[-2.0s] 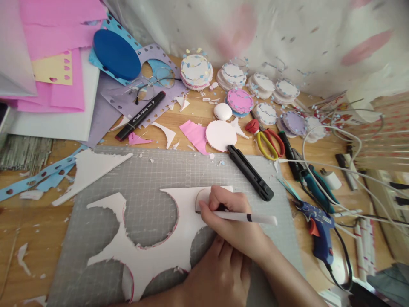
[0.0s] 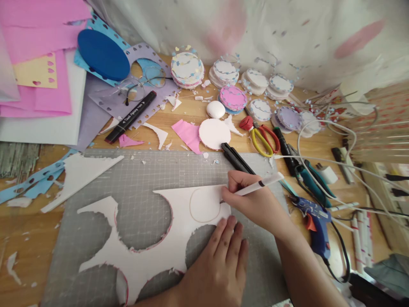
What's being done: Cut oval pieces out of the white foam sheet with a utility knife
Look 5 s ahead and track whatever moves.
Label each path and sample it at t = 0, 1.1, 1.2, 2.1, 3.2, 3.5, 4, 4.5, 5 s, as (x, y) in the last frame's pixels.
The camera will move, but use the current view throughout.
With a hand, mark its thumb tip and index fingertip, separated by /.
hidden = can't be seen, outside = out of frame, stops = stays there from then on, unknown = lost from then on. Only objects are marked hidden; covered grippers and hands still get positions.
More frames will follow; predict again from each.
white foam sheet with cutouts: (162, 252) (162, 251) (162, 252) (158, 249) (162, 305) (162, 305) (162, 305) (170, 273) outside
thin white marker pen: (252, 188) (244, 176) (244, 175) (295, 189) outside outside (176, 129) (193, 124) (193, 124)
black utility knife: (242, 165) (242, 165) (242, 165) (242, 165) (242, 165) (242, 165) (254, 177) (270, 198) (280, 222)
right hand: (225, 190)/(242, 196) (218, 176)/(234, 183) (216, 175)/(231, 182) (264, 174)/(263, 176) unknown

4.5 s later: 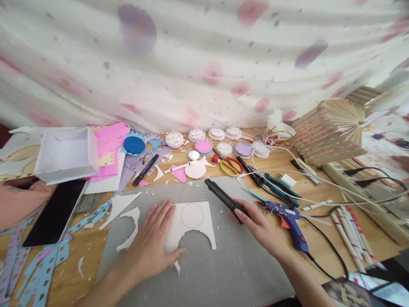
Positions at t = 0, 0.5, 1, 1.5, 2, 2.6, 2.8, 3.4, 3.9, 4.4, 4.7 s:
white foam sheet with cutouts: (166, 238) (161, 245) (158, 249) (158, 249) (161, 239) (164, 235) (164, 236) (163, 236) (164, 236) (166, 234) (168, 239)
black utility knife: (226, 199) (229, 208) (228, 213) (234, 231) (243, 219) (241, 246) (240, 245) (234, 254) (237, 261) (248, 241) (253, 232)
left hand: (179, 244)/(177, 206) (170, 247)/(171, 214) (190, 284)/(203, 258) (211, 218)/(216, 230) (193, 239)/(198, 220) (191, 242)/(200, 217) (191, 241)/(200, 218) (194, 244)/(201, 218) (195, 244)/(200, 218) (199, 241)/(201, 217) (197, 242)/(202, 217)
right hand: (236, 209)/(232, 203) (233, 220)/(228, 212) (233, 220)/(235, 234) (258, 279)/(231, 222) (214, 208)/(217, 195) (212, 219)/(204, 206) (213, 218)/(204, 205) (209, 219)/(201, 210) (210, 224)/(202, 215) unknown

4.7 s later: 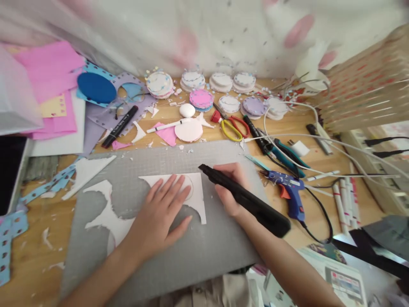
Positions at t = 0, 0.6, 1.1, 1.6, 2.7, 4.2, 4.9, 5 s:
white foam sheet with cutouts: (148, 215) (147, 221) (147, 221) (140, 204) (140, 196) stops
black utility knife: (246, 200) (241, 192) (241, 195) (236, 208) (200, 216) (225, 207) (227, 218) (227, 216)
left hand: (185, 214)/(191, 189) (185, 215)/(192, 190) (184, 228)/(198, 201) (169, 205)/(169, 175) stops
right hand: (218, 186)/(215, 173) (216, 180)/(214, 168) (215, 180)/(215, 168) (206, 189)/(205, 174) (185, 208)/(173, 199) (196, 203)/(184, 202) (189, 212)/(178, 212) (191, 212)/(179, 212)

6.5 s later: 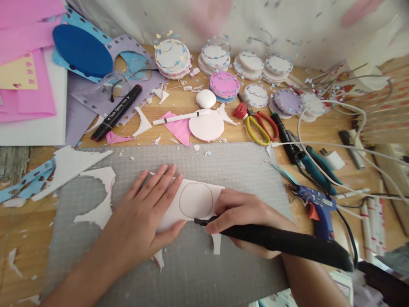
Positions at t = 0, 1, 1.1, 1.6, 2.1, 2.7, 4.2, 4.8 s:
white foam sheet with cutouts: (148, 212) (153, 219) (153, 219) (154, 219) (158, 238) (161, 241) stops
black utility knife: (278, 240) (253, 267) (250, 268) (262, 273) (300, 241) (257, 260) hidden (261, 250)
left hand: (178, 216)/(183, 179) (187, 217)/(182, 177) (186, 216)/(182, 177) (188, 216)/(183, 178) (190, 210)/(171, 184) (191, 225)/(170, 179) (189, 225)/(175, 180) (189, 226)/(175, 180)
right hand: (228, 235)/(212, 240) (203, 224)/(195, 223) (201, 223)/(194, 227) (207, 229)/(206, 242) (229, 204)/(229, 193) (203, 222)/(202, 213) unknown

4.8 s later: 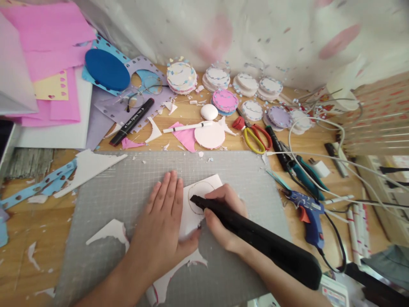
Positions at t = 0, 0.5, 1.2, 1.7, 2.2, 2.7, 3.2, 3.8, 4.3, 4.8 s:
white foam sheet with cutouts: (169, 237) (169, 235) (169, 236) (167, 212) (163, 191) (163, 186) stops
black utility knife: (259, 240) (248, 247) (259, 237) (299, 209) (280, 234) (267, 257) (244, 256) (245, 258) (248, 263) (265, 255)
left hand: (194, 225)/(183, 182) (195, 226)/(183, 182) (194, 225)/(183, 181) (170, 227)/(206, 211) (175, 242)/(196, 213) (191, 240)/(197, 203) (193, 240)/(198, 204) stops
right hand: (209, 211)/(209, 206) (202, 212)/(203, 209) (211, 218)/(209, 216) (252, 193)/(251, 186) (231, 213)/(230, 207) (225, 220)/(220, 215) (218, 223)/(210, 220) (219, 225)/(212, 225) (217, 227)/(216, 234) (227, 223)/(223, 220)

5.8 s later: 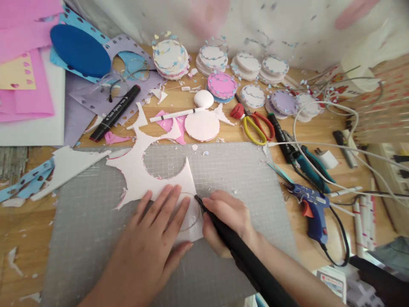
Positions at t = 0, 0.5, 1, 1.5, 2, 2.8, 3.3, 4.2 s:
white foam sheet with cutouts: (152, 185) (154, 183) (159, 197) (163, 194) (131, 232) (137, 231) (135, 224) (137, 223)
black utility knife: (246, 258) (291, 234) (288, 215) (295, 211) (293, 215) (257, 218) (259, 218) (242, 226)
left hand: (189, 239)/(191, 201) (189, 241)/(192, 201) (149, 200)/(177, 185) (157, 204)/(176, 183) (157, 242)/(148, 218) (186, 231)/(198, 210) (188, 226)/(197, 207) (188, 226)/(198, 208)
right hand: (209, 216)/(206, 221) (230, 206)/(228, 202) (245, 194)/(245, 189) (255, 190)/(258, 184) (257, 185)/(260, 178) (212, 199)/(207, 194) (211, 197)/(204, 191) (212, 203)/(204, 197)

